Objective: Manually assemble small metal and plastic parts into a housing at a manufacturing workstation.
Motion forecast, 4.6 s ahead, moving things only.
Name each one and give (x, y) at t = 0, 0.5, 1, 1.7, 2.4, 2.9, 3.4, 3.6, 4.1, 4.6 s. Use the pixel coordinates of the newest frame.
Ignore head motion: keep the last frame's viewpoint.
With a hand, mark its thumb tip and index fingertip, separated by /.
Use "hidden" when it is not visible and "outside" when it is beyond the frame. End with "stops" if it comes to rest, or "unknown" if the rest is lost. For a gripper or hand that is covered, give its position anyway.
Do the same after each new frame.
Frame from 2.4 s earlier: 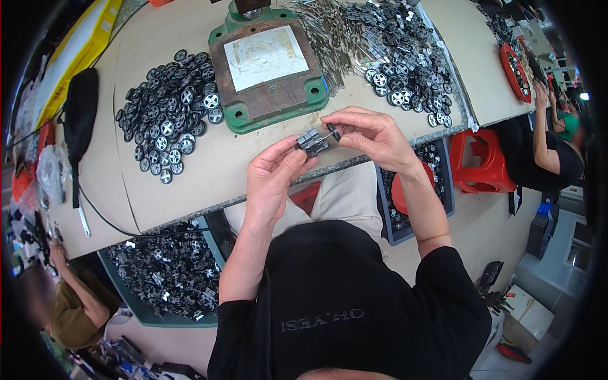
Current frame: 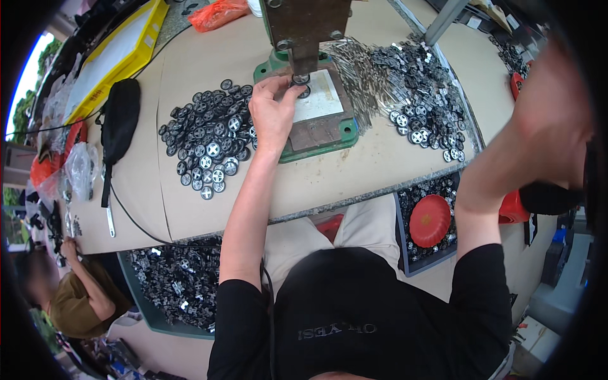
grey housing with axle and wheel: (296, 85) (255, 111) hidden hidden hidden hidden hidden hidden hidden hidden
black toy wheel with silver hub: (301, 79) (257, 102) hidden hidden hidden hidden hidden hidden hidden hidden
black toy wheel with silver hub: (207, 193) (207, 193) (207, 193) (201, 216) (293, 197) (304, 195) (307, 196) (313, 194) (315, 197) (318, 199)
thin metal axle: hidden hidden hidden hidden hidden hidden hidden (344, 148) (321, 186) (327, 186)
left hand: (284, 107)/(276, 100) (244, 119)/(237, 113) (181, 288)/(173, 277) (205, 212)/(194, 200) (282, 194)/(289, 178) (295, 193)/(303, 177) (299, 193)/(307, 176) (304, 192)/(313, 174) (306, 194)/(315, 178) (308, 196)/(319, 182)

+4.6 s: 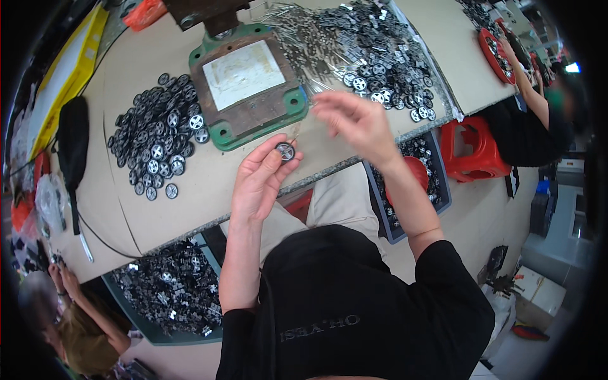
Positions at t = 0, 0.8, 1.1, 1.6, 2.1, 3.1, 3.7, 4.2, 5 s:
thin metal axle: (294, 139) (295, 141) (296, 139) (295, 139) (295, 142) (301, 144) (300, 146) (297, 149) (297, 153)
grey plastic housing: hidden hidden hidden (346, 28) (324, 116) (318, 125) (319, 127) (317, 130) (295, 150)
left hand: (274, 152)/(284, 136) (275, 151)/(284, 134) (277, 150)/(285, 134) (277, 150)/(285, 134) (276, 155)/(282, 138) (286, 157)/(285, 140) (287, 160)/(282, 142) (286, 161)/(278, 142) (281, 163)/(282, 144)
right hand: (326, 112)/(318, 104) (341, 35)/(353, 35) (335, 41)/(350, 36) (341, 35)/(346, 35) (327, 121)/(329, 110) (330, 123)/(323, 116) (323, 135)/(321, 120) (323, 142)/(320, 129) (362, 90)/(361, 79)

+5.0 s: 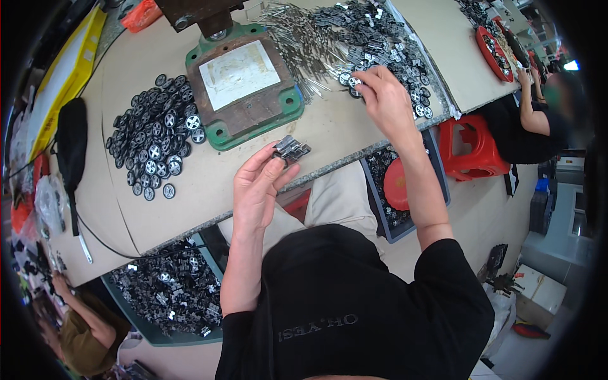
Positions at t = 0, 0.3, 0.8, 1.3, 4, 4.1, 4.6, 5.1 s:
thin metal axle: (294, 152) (292, 151) (296, 148) (306, 150) hidden hidden hidden hidden
black toy wheel with silver hub: (355, 82) (346, 87) (307, 129) (315, 142) hidden hidden hidden hidden
left hand: (277, 162)/(279, 143) (277, 160)/(279, 142) (282, 160)/(281, 141) (286, 163)/(284, 145) (162, 284)/(151, 274) (160, 275)/(150, 266) (198, 162)/(185, 151) (187, 163)/(171, 155)
right hand: (358, 88)/(356, 77) (349, 95)/(348, 82) (316, 139)/(310, 127) (319, 152)/(308, 129) (345, 61)/(346, 53) (344, 74)/(345, 64) (323, 83)/(326, 77) (335, 81)/(333, 81)

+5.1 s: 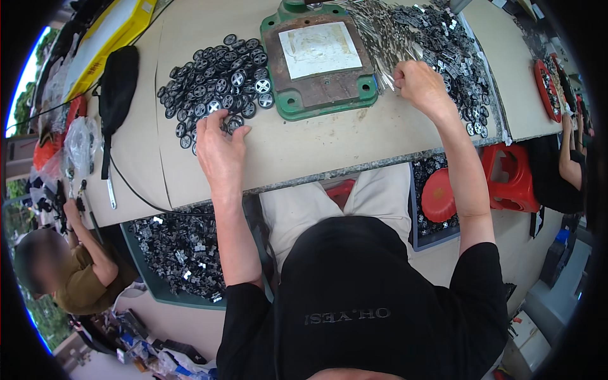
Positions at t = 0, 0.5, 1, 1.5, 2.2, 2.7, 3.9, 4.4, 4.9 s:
black toy wheel with silver hub: hidden (220, 127) (289, 132) (318, 139) (327, 147) (333, 143) stops
thin metal axle: hidden (397, 60) (367, 109) (330, 130) (337, 140) (343, 138) (344, 130) (346, 130) (353, 134)
grey plastic housing: hidden hidden hidden hidden hidden hidden hidden (430, 55) (387, 115)
black toy wheel with silver hub: (413, 79) (413, 79) (413, 79) (413, 79) (413, 79) (413, 79) (384, 108) (392, 97) (392, 97)
left hand: (244, 125)/(229, 114) (236, 135)/(225, 118) (281, 139)/(286, 114) (309, 143)/(316, 121) (320, 152)/(325, 127) (326, 147)/(333, 128) (326, 140)/(330, 123) (325, 140)/(329, 123) (332, 146)/(332, 125)
right hand: (405, 79)/(403, 79) (401, 69)/(398, 63) (367, 114)/(366, 100) (337, 132)/(337, 119) (345, 144)/(348, 134) (350, 142)/(350, 126) (393, 108)/(394, 95) (424, 61)/(430, 49) (388, 130)/(381, 104)

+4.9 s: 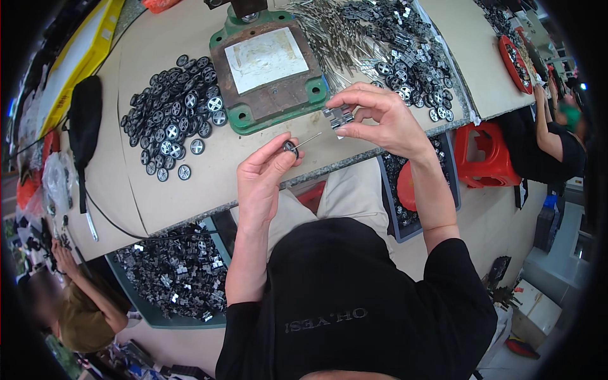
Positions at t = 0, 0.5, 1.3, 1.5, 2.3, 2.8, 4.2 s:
grey plastic housing: (339, 116) (331, 123) (330, 127) (327, 130) (301, 142) stops
black toy wheel with silver hub: (343, 97) (343, 97) (343, 97) (343, 97) (345, 100) (323, 127) (322, 131)
right hand: (343, 130)/(332, 105) (339, 138)/(323, 113) (336, 144)/(319, 118) (334, 141)/(320, 117) (350, 103)/(355, 90) (327, 136)/(323, 123) (326, 151)/(318, 140)

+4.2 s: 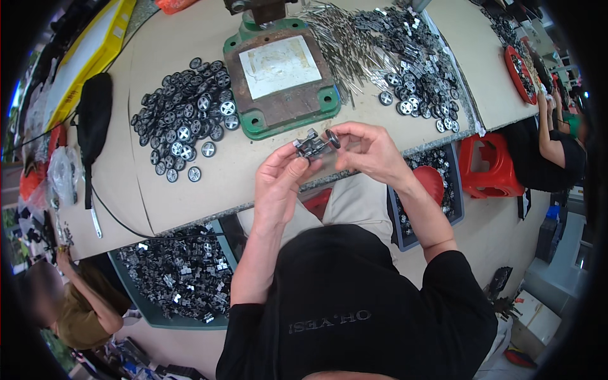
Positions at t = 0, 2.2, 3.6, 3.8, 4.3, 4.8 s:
black toy wheel with silver hub: (301, 157) (170, 240) hidden hidden hidden hidden
grey plastic housing: (311, 145) (178, 243) hidden hidden hidden hidden
black toy wheel with silver hub: (333, 139) (185, 247) hidden hidden hidden hidden
black toy wheel with silver hub: (209, 149) (209, 149) (281, 158) (289, 159) (298, 156) (301, 153)
thin metal axle: hidden hidden (299, 148) (300, 148) (308, 149) (312, 145)
left hand: (301, 161)/(301, 142) (175, 249)/(170, 236) (271, 162)/(277, 139) (278, 163)/(285, 140) (286, 161)/(293, 141) (292, 157)/(298, 140)

